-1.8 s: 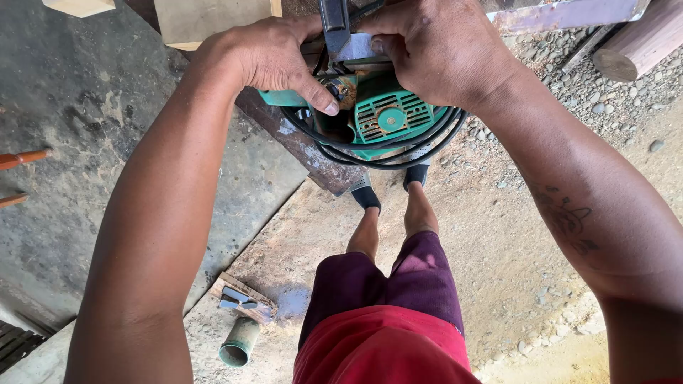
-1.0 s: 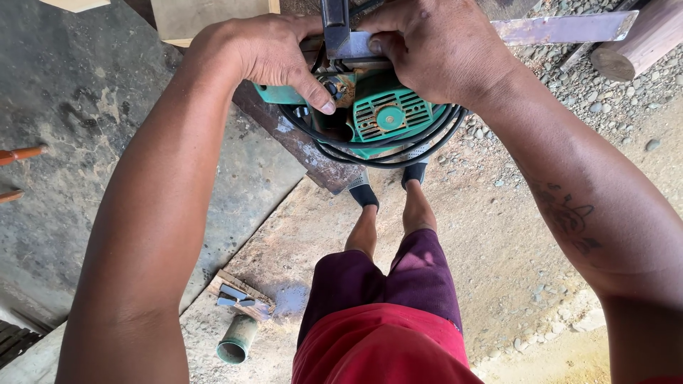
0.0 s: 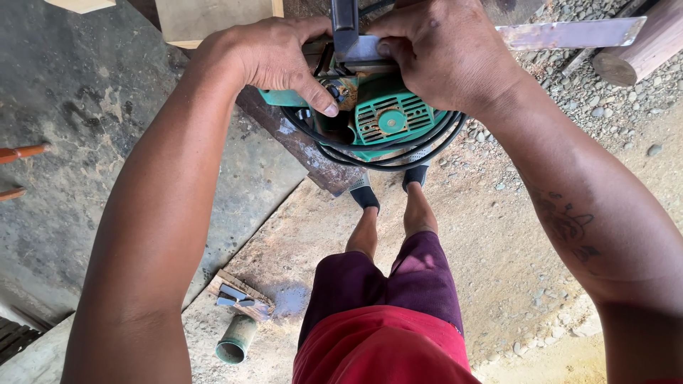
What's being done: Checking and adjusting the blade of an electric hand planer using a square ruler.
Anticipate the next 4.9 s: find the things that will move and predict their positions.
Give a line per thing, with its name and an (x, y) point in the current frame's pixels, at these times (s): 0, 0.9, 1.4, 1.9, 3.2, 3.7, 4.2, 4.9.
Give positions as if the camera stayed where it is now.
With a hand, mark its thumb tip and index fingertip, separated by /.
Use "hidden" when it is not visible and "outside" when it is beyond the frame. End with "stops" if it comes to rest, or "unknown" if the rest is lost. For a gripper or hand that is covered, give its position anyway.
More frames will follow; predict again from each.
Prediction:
metal try square with black handle: (493, 38) (492, 34) (491, 35) (486, 23) (487, 41) (501, 36) (495, 39) (483, 27)
left hand: (327, 120)/(333, 29) (325, 117)/(327, 32) (321, 117)/(328, 20) (325, 118)/(324, 42) (324, 121)/(324, 31) (329, 128)/(332, 35) (330, 132)/(334, 39) (333, 135)/(337, 51)
right hand: (391, 47)/(371, 37) (377, 45)/(362, 25) (388, 42)/(366, 26) (375, 47)/(352, 32) (380, 50)/(365, 34) (394, 38)/(383, 28) (392, 40)/(377, 27) (389, 36)/(370, 21)

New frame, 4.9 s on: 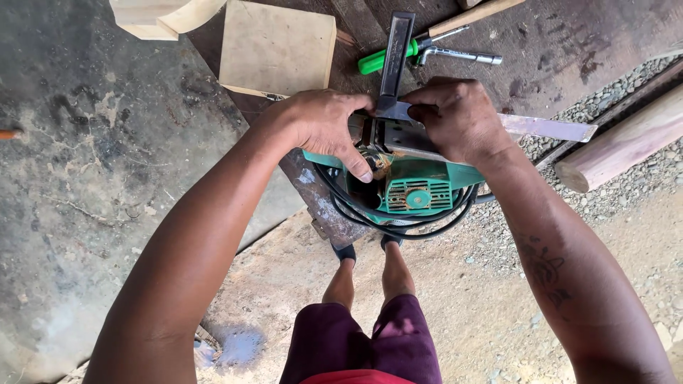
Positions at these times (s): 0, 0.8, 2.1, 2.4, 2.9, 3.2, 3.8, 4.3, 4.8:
metal try square with black handle: (491, 122) (491, 137) (492, 111) (491, 110) (492, 109) (490, 111) (490, 110) (500, 135) (496, 131)
left hand: (358, 185)/(367, 115) (359, 193)/(368, 112) (365, 155)/(368, 122) (366, 157)/(365, 123) (364, 156)/(366, 123) (363, 156)/(366, 125) (362, 154)/(364, 126) (356, 193)/(368, 108) (357, 183)/(370, 104)
right hand: (415, 113)/(401, 99) (412, 123)/(405, 109) (416, 119)/(401, 104) (415, 122)/(398, 107) (417, 122)/(397, 106) (416, 122)/(397, 107) (417, 120)/(396, 105) (422, 121)/(418, 112) (419, 118)/(414, 108)

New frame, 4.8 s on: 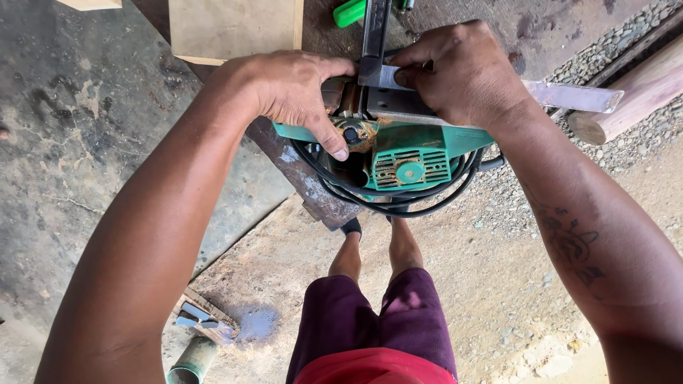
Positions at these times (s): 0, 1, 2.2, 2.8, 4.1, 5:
metal try square with black handle: (496, 87) (503, 79) (518, 81) (524, 86) (529, 90) (522, 94)
left hand: (335, 161)/(347, 65) (329, 153)/(341, 60) (327, 156)/(346, 62) (333, 148)/(345, 67) (328, 146)/(335, 61) (328, 154)/(354, 58)
right hand: (403, 78)/(397, 65) (394, 69)/(391, 53) (412, 70)/(401, 55) (406, 81)/(395, 66) (405, 90)/(390, 68) (400, 92)/(381, 69)

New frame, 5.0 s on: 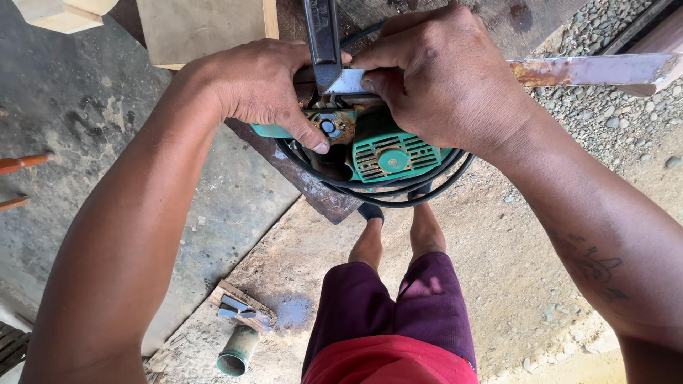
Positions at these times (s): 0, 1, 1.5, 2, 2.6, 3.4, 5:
left hand: (315, 155)/(336, 52) (313, 157)/(319, 73) (320, 158)/(328, 66) (323, 159)/(324, 74) (322, 161)/(331, 59) (322, 155)/(324, 64) (309, 162)/(315, 68)
right hand: (379, 83)/(354, 61) (376, 89)/(358, 70) (384, 89)/(368, 74) (385, 90)/(374, 73) (389, 85)/(373, 69) (385, 84)/(363, 64) unknown

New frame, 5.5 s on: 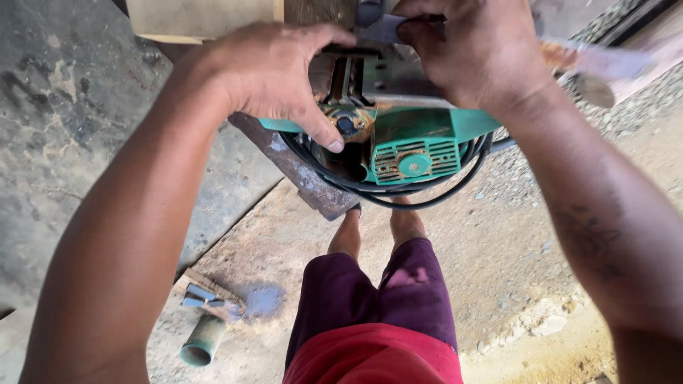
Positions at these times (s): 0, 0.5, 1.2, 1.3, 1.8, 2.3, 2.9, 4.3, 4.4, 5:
green electric hand planer: (384, 126) (380, 129) (392, 103) (397, 103) (400, 96) (401, 103) (400, 107) (403, 98) stops
metal try square with black handle: (523, 48) outside outside stops
chrome L-shaped socket wrench: hidden outside outside outside outside outside (402, 4) (416, 11) (412, 5) (387, 33)
left hand: (327, 151)/(343, 29) (320, 159)/(335, 61) (348, 166)/(331, 77) (354, 163)/(331, 76) (357, 161)/(333, 88) (355, 163)/(333, 89) (353, 167)/(335, 84) (355, 160)/(336, 77) (356, 161)/(338, 76) (360, 161)/(343, 72)
right hand: (409, 31)/(405, 17) outside outside outside outside outside (337, 3)/outside (364, 2)/(366, 8) outside/(359, 5) (330, 32)/(329, 19)

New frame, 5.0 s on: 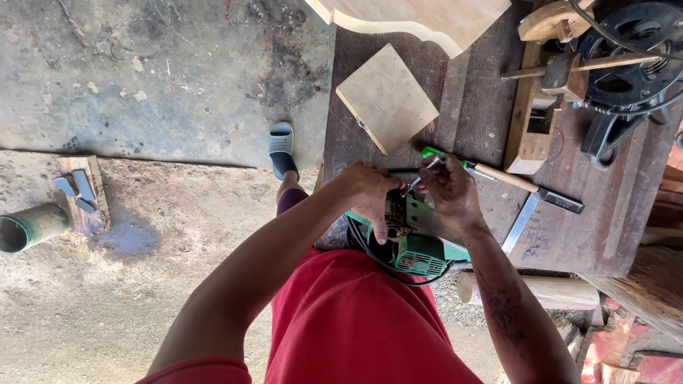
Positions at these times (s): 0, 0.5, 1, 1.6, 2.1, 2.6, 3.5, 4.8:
chrome L-shaped socket wrench: (422, 176) (422, 172) (428, 167) (413, 189) (408, 194) (407, 194) (402, 194) (403, 201)
left hand: (376, 244)/(400, 184) (451, 164)/(435, 151) (449, 151)/(439, 154) (376, 244)/(391, 181) (376, 242)/(385, 186) (375, 241)/(388, 185) (375, 241)/(387, 186) (374, 243)/(392, 184)
right hand: (422, 173)/(425, 163) (422, 170)/(424, 169) (423, 170)/(426, 163) (420, 191)/(409, 183) (410, 193)/(403, 191) (409, 191)/(408, 194) (401, 202)/(399, 193) (404, 202)/(412, 201)

